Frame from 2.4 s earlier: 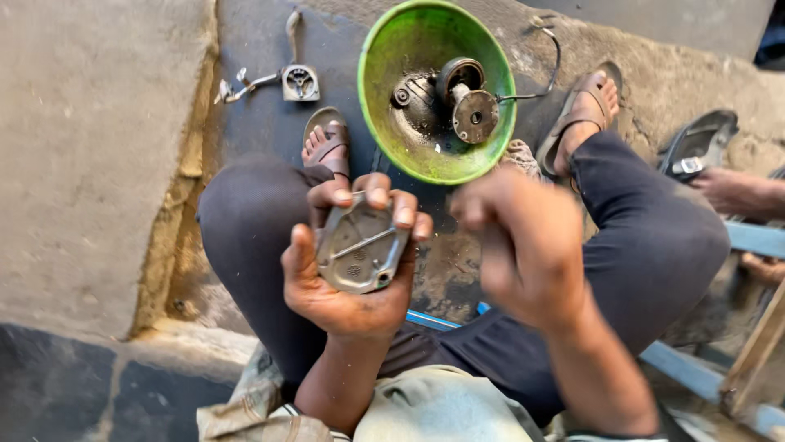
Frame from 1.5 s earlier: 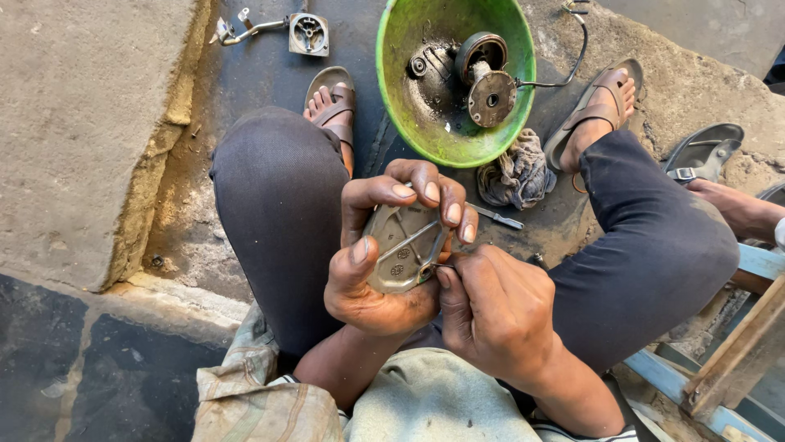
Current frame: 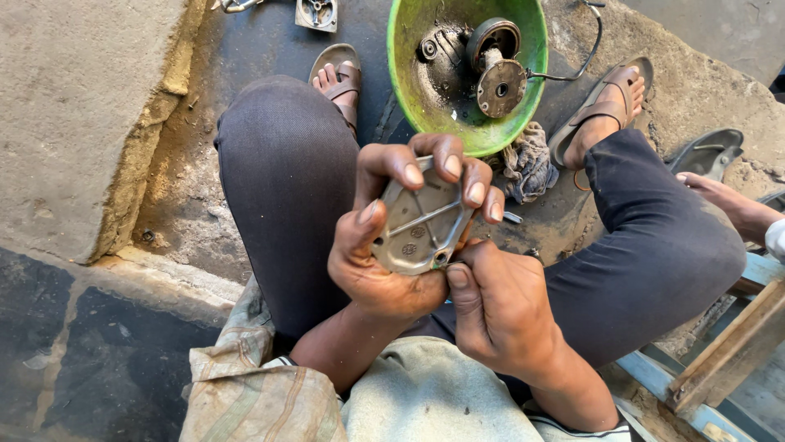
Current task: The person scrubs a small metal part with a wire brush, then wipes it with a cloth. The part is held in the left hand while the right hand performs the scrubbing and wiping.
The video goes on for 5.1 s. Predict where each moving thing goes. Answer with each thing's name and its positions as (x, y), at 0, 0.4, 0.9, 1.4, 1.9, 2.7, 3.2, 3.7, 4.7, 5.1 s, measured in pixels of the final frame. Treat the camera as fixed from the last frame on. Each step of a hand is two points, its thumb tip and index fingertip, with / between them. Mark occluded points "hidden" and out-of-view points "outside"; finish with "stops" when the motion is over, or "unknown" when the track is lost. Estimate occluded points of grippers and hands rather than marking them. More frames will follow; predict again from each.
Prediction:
ribbed grey metal cover plate: (421, 221) (421, 226) (426, 231) (429, 230) (426, 236) (436, 233) (451, 232) (445, 233) (452, 231) (458, 232)
left hand: (375, 211)/(413, 196) (377, 228)/(413, 212) (383, 232)/(415, 215) (389, 226)/(427, 217) (390, 244)/(429, 222) (408, 226)/(451, 212) (429, 223)/(475, 214) (421, 219)/(466, 210) (433, 219)/(477, 212) (438, 213)/(483, 211)
right hand: (452, 263)/(454, 264) (460, 259)/(462, 263) (461, 261)/(465, 262) (476, 248)/(477, 250) (464, 258)/(469, 258) (461, 257)/(472, 262) (462, 257)/(478, 265) (470, 258)/(471, 262) (462, 256)/(483, 265) (464, 259)/(483, 266)

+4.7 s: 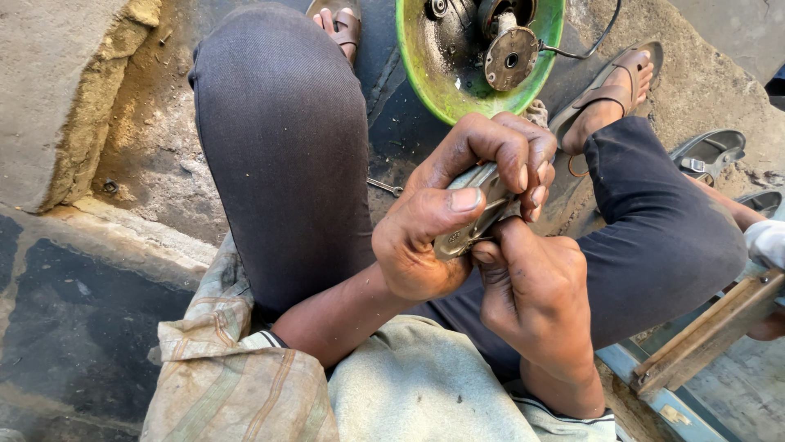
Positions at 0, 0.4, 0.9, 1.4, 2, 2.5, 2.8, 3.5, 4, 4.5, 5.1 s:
ribbed grey metal cover plate: (478, 211) (485, 213) (460, 201) (448, 215) (441, 224) (447, 227) (435, 237) (429, 241) (426, 241) (439, 231) (467, 231)
small flat scraper blade: (488, 238) (486, 243) (493, 252) (493, 247) (479, 253) (508, 266) (496, 264) (483, 264) (480, 262) (482, 261) hidden
left hand: (462, 197)/(506, 192) (467, 190)/(512, 191) (424, 184)/(475, 175) (410, 241)/(428, 208) (400, 249)/(422, 214) (400, 242)/(430, 208) (399, 270)/(433, 230) (380, 283)/(404, 241) (383, 264)/(415, 228) (397, 245)/(437, 217) (437, 213)/(493, 205)
right hand: (471, 237)/(493, 248) (472, 241)/(493, 250) (486, 252)/(508, 239) (497, 251)/(516, 256) (478, 248)/(497, 258) (513, 269)/(536, 271) (498, 259)/(518, 267) (479, 275)/(501, 277) (478, 261)/(498, 271) (486, 252)/(504, 274) (490, 256)/(512, 274)

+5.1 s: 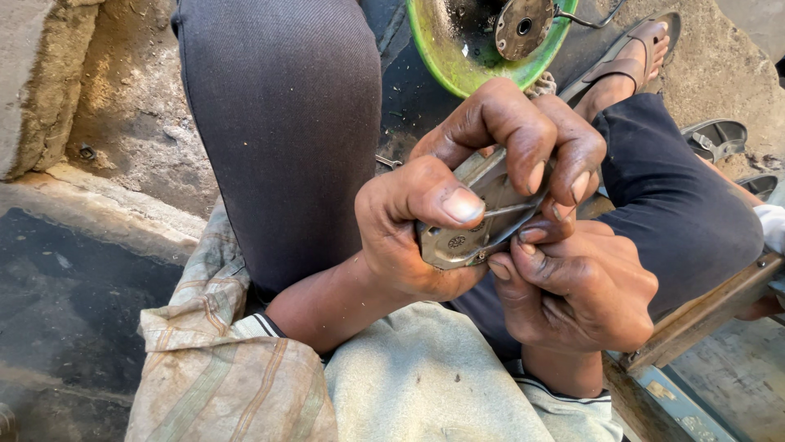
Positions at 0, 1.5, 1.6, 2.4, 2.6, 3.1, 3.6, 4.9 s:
ribbed grey metal cover plate: (486, 217) (491, 217) (494, 215) (483, 195) (484, 199) (479, 220) (480, 229) (487, 230)
small flat scraper blade: hidden hidden hidden (568, 282) (527, 262) (516, 271) (498, 270) hidden
left hand: (454, 197)/(516, 189) (467, 195)/(525, 195) (472, 193)/(527, 192) (432, 193)/(543, 122) (427, 199)/(528, 142) (425, 238)/(516, 186) (427, 254)/(526, 206) (440, 260)/(541, 213)
right hand: (501, 242)/(524, 261) (493, 252)/(526, 265) (485, 252)/(516, 267) (539, 272)/(595, 276) (536, 264)/(569, 256) (515, 251)/(546, 255) (504, 236)/(535, 249) (508, 250)/(531, 263)

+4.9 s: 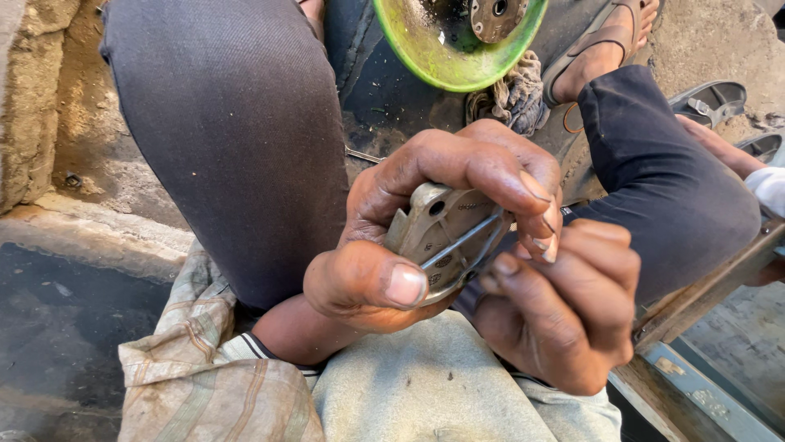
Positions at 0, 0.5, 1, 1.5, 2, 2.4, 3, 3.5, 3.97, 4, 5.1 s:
ribbed grey metal cover plate: (448, 241) (446, 232) (451, 221) (452, 222) (451, 211) (442, 221) (430, 214) (424, 209) (461, 202) (459, 198) (473, 188)
small flat scraper blade: hidden hidden (485, 264) (482, 267) (490, 277) (498, 286) hidden hidden hidden hidden hidden
left hand: (399, 277)/(504, 216) (387, 244)/(503, 165) (394, 242)/(538, 135) (394, 233)/(535, 138) (395, 218)/(523, 142) (383, 227)/(527, 140) (379, 228)/(488, 139) (371, 204)/(477, 139) (395, 119)/(544, 77) (386, 111)/(541, 62) (416, 102)/(499, 159)
right hand: (487, 249)/(508, 264) (508, 243)/(544, 241) (491, 237)/(518, 264) (490, 252)/(523, 264) (471, 251)/(500, 269) (503, 286)/(537, 276) (469, 239)/(492, 260) (450, 254)/(476, 267) (474, 239)/(502, 225) (469, 236)/(498, 220) (473, 222)/(499, 214)

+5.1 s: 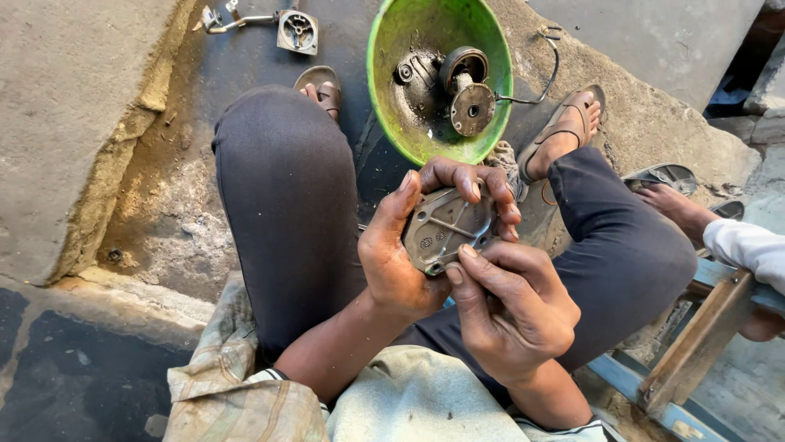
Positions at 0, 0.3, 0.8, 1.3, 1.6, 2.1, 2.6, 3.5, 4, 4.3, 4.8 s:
ribbed grey metal cover plate: (448, 228) (440, 231) (435, 238) (450, 238) (441, 243) (434, 251) (435, 259) (429, 254) stops
left hand: (404, 172)/(463, 206) (397, 190)/(454, 210) (397, 214)/(445, 230) (417, 207)/(462, 223) (405, 215)/(446, 231) (406, 230)/(441, 241) (414, 242)/(444, 246) (401, 232)/(434, 242) stops
right hand: (454, 260)/(471, 251) (449, 268)/(468, 260) (448, 272)/(461, 275) (444, 277)/(460, 277) (453, 281)/(473, 273) (453, 283)/(469, 276) (468, 276)/(472, 277) (461, 276)/(461, 276) (439, 287)/(447, 286) (445, 283)/(457, 279) (447, 283)/(456, 280)

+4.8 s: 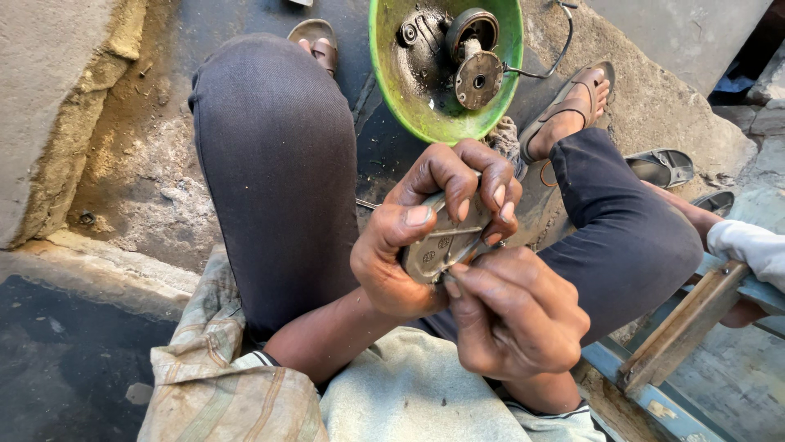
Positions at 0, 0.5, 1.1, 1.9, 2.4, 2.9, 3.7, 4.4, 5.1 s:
ribbed grey metal cover plate: (443, 238) (445, 233) (446, 229) (479, 310) (470, 256) (473, 235) (446, 207) (436, 206) (426, 222)
small flat scraper blade: hidden hidden hidden (630, 307) (476, 280) (547, 261) (537, 240) (544, 230) (486, 245)
left hand: (416, 211)/(452, 224) (418, 207)/(451, 219) (420, 202)/(453, 215) (408, 245)/(534, 242) (447, 251)/(515, 213) (387, 263)/(467, 148) (427, 154)/(479, 162) (367, 159)/(462, 154) (360, 192)/(446, 176)
right hand: (455, 267)/(467, 265) (452, 268)/(465, 267) (451, 273)/(464, 270) (642, 302)/(660, 292) (485, 275)/(505, 273) (499, 258)/(486, 219) (523, 261)/(504, 204) (517, 254)/(523, 222) (497, 250)/(485, 243)

